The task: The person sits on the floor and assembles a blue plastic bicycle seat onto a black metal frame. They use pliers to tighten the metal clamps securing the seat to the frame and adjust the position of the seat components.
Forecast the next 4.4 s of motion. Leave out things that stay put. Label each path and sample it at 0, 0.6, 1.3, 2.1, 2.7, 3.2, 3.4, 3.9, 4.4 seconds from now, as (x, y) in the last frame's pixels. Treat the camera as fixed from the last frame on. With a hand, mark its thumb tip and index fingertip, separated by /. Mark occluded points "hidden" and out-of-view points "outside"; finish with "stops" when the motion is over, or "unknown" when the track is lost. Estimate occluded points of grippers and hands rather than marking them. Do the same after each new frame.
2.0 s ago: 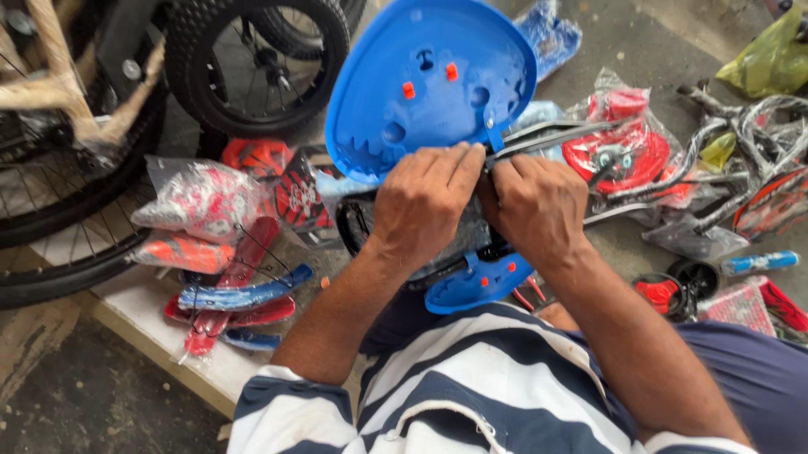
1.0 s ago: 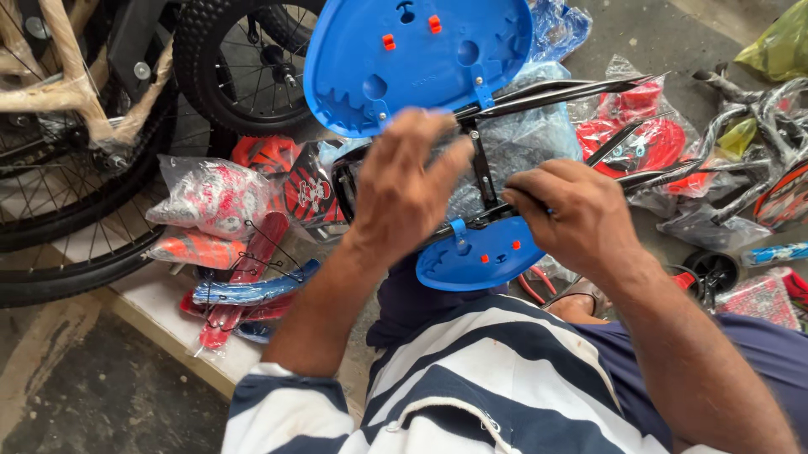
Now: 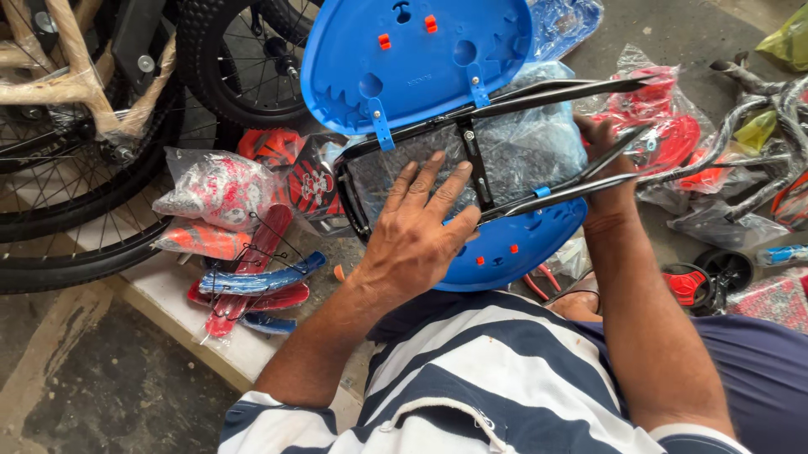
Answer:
black metal carrier seat with blue plastic side panels: (476, 164) (475, 163) (467, 174) (482, 177) (491, 175) (493, 177) (493, 178) (498, 177) (501, 176)
red-handled pliers: (540, 277) (540, 277) (543, 291) (616, 225) (587, 221) (575, 202) (571, 204) (593, 214) (574, 206)
left hand: (480, 235)/(470, 215) (480, 231)/(464, 211) (465, 243)/(478, 209) (468, 262)/(493, 208) (470, 256)/(488, 216) (477, 236)/(486, 223) stops
right hand: (621, 120)/(565, 111) (580, 148)/(543, 133) (519, 256)/(516, 243) (617, 236)/(607, 221) (637, 262)/(631, 220) (623, 222)/(618, 187) (609, 229)/(615, 188) (648, 228)/(656, 205) (625, 217)/(661, 184)

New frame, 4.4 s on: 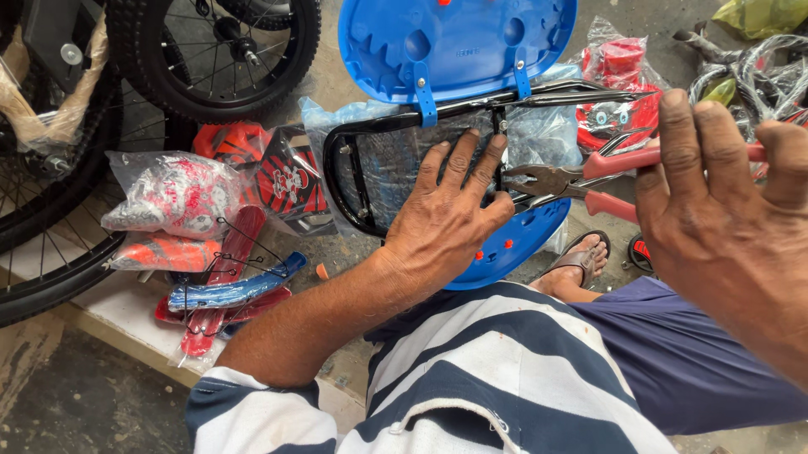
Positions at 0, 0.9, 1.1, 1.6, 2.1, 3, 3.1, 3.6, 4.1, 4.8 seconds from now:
black metal carrier seat with blue plastic side panels: (500, 154) (501, 155) (502, 155) (502, 154) (508, 154) (443, 152) (441, 152) (435, 142) (442, 143) (424, 155)
red-handled pliers: (591, 183) (591, 183) (593, 180) (593, 176) (603, 199) hidden hidden hidden hidden (526, 252)
left hand: (479, 216)/(492, 202) (487, 215)/(495, 201) (485, 219)/(496, 202) (484, 218)/(496, 203) (488, 218)/(498, 202) (439, 226)/(423, 200) (439, 224)/(423, 200) (447, 213)/(422, 192) (449, 213)/(426, 191) (421, 169)/(409, 161)
right hand: (644, 192)/(683, 154) (632, 207)/(663, 188) (656, 195)/(648, 159) (648, 175)/(650, 149) (648, 199)/(683, 194) (530, 205)/(532, 191) (505, 222)/(504, 208) (578, 167)/(514, 147) (519, 170)/(504, 139) (507, 174)/(496, 141)

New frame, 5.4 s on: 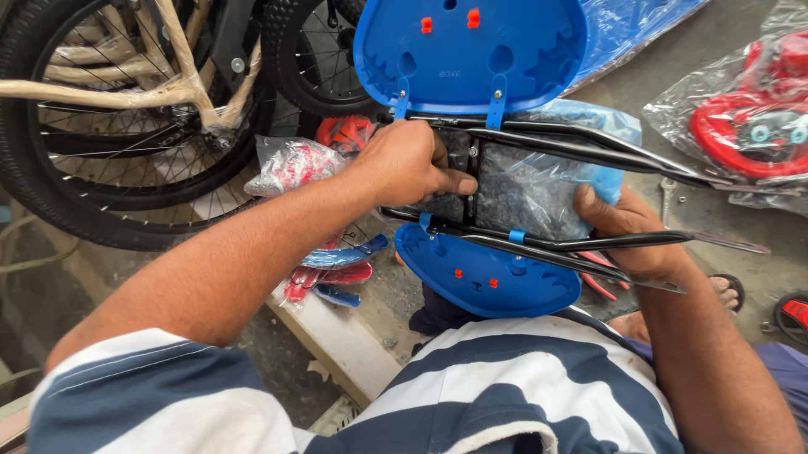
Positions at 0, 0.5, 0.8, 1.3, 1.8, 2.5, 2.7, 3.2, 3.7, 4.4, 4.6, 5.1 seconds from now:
black metal carrier seat with blue plastic side panels: (472, 177) (482, 164) (469, 167) (466, 172) (471, 166) (475, 164) (477, 164) (483, 163) (491, 159) (498, 157) stops
red-handled pliers: (593, 271) (593, 271) (593, 271) (606, 246) (620, 219) (465, 227) (421, 236) (380, 241) (418, 230) (403, 232) (472, 196) (369, 231)
left hand: (471, 189)/(432, 188) (477, 181)/(437, 189) (468, 174)/(439, 191) (465, 179)/(437, 199) (470, 174)/(440, 197) (475, 167)/(444, 196) (474, 169)/(444, 192) (483, 214)/(447, 184) (490, 212)/(454, 180) (492, 208)/(467, 180) (496, 207)/(466, 178) (497, 202)/(467, 179)
right hand: (585, 187)/(551, 166) (603, 164)/(569, 165) (569, 237)/(582, 230) (555, 261)/(561, 250) (618, 230)/(621, 211) (641, 222)/(617, 183) (623, 207)/(604, 174) (608, 205)/(595, 174) (631, 213)/(652, 199) (650, 219)/(643, 192) (671, 218)/(666, 188) (642, 197)/(647, 163)

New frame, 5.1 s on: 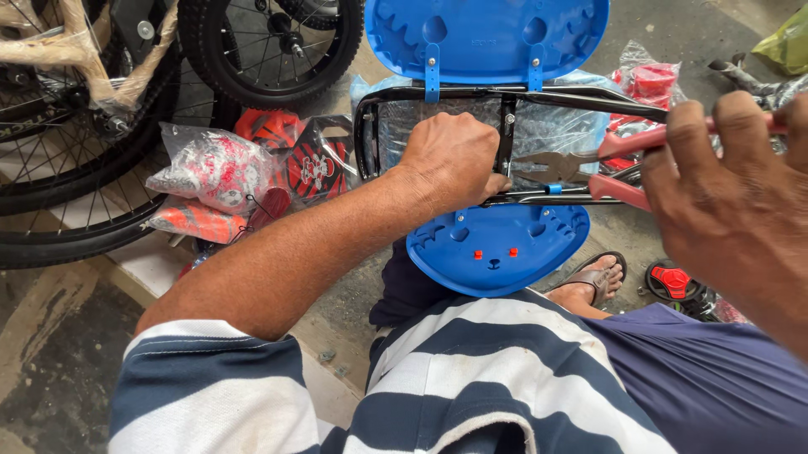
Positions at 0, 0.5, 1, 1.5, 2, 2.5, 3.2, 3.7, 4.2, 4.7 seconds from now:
black metal carrier seat with blue plastic side panels: (506, 141) (518, 141) (533, 146) (516, 145) (508, 164) (505, 168) (489, 159) (503, 160) (519, 155) (522, 155)
red-handled pliers: (598, 168) (569, 161) (595, 167) (603, 219) (607, 240) (610, 265) hidden hidden hidden hidden
small steel wrench: hidden hidden hidden hidden hidden (572, 224) (560, 213) (538, 194) (549, 188) hidden
left hand: (503, 190)/(471, 165) (515, 187)/(489, 166) (527, 192)/(502, 171) (520, 191)/(502, 144) (511, 190)/(517, 179) (491, 204)/(480, 171) (471, 225)/(454, 202) (488, 226)/(472, 201) (505, 229)/(484, 202) (502, 231)/(481, 205)
right hand: (671, 183)/(679, 152) (617, 198)/(674, 143) (688, 183)/(721, 179) (689, 213)/(702, 191) (556, 255)/(570, 260) (572, 238)/(577, 232) (665, 166)/(659, 171) (509, 186)/(507, 165) (529, 182)/(534, 171) (518, 178)/(546, 185)

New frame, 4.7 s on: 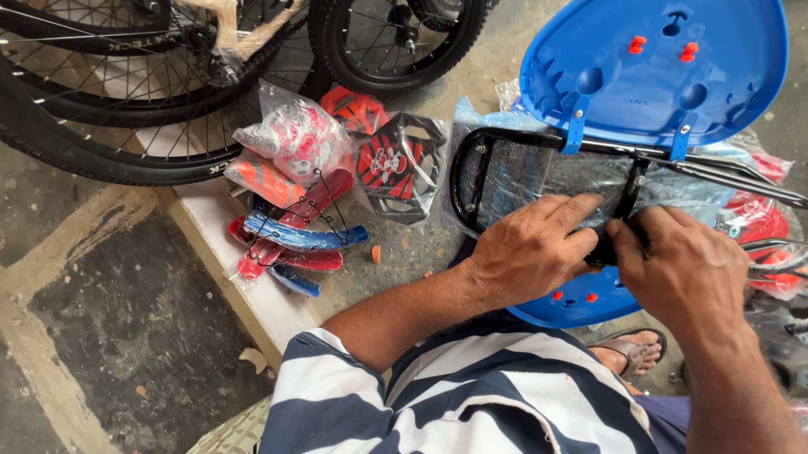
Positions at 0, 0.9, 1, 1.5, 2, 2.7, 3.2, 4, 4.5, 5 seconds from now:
left hand: (589, 273)/(576, 241) (588, 269)/(576, 241) (590, 269)/(575, 241) (594, 268)/(575, 242) (592, 271)/(577, 244) (594, 270)/(578, 244) (590, 265)/(576, 241) (580, 268)/(584, 236) (546, 253)/(546, 228) (557, 188)/(527, 164)
right hand: (615, 224)/(641, 239) (637, 247)/(641, 238) (632, 244)/(640, 236) (616, 233)/(638, 236) (613, 233)/(634, 244) (619, 223)/(633, 246) (620, 221)/(635, 236) (636, 217)/(656, 229) (684, 203)/(715, 159) (694, 205)/(715, 165)

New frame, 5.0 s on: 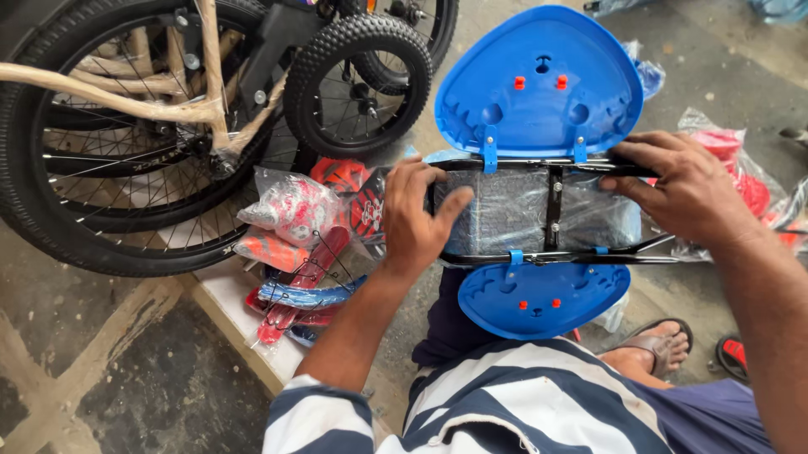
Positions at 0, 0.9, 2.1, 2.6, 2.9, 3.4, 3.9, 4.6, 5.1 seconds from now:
black metal carrier seat with blue plastic side panels: (554, 208) (546, 212) (555, 225) (558, 223) (551, 193) (550, 189) (546, 220) (533, 241) (538, 251)
left hand: (475, 201)/(448, 188) (472, 173)/(467, 158) (490, 198)/(475, 177) (487, 201)/(470, 181) (467, 183)/(449, 168) (468, 173)/(451, 160) (463, 200)/(453, 183) (442, 227)/(438, 207) (458, 228)/(453, 203)
right hand: (606, 188)/(614, 150) (595, 191)/(600, 158) (566, 205)/(576, 213) (557, 199)/(577, 209) (627, 259)/(678, 245) (791, 277)/(715, 224) (640, 254)/(642, 242) (772, 276)/(759, 261) (584, 226)/(593, 184)

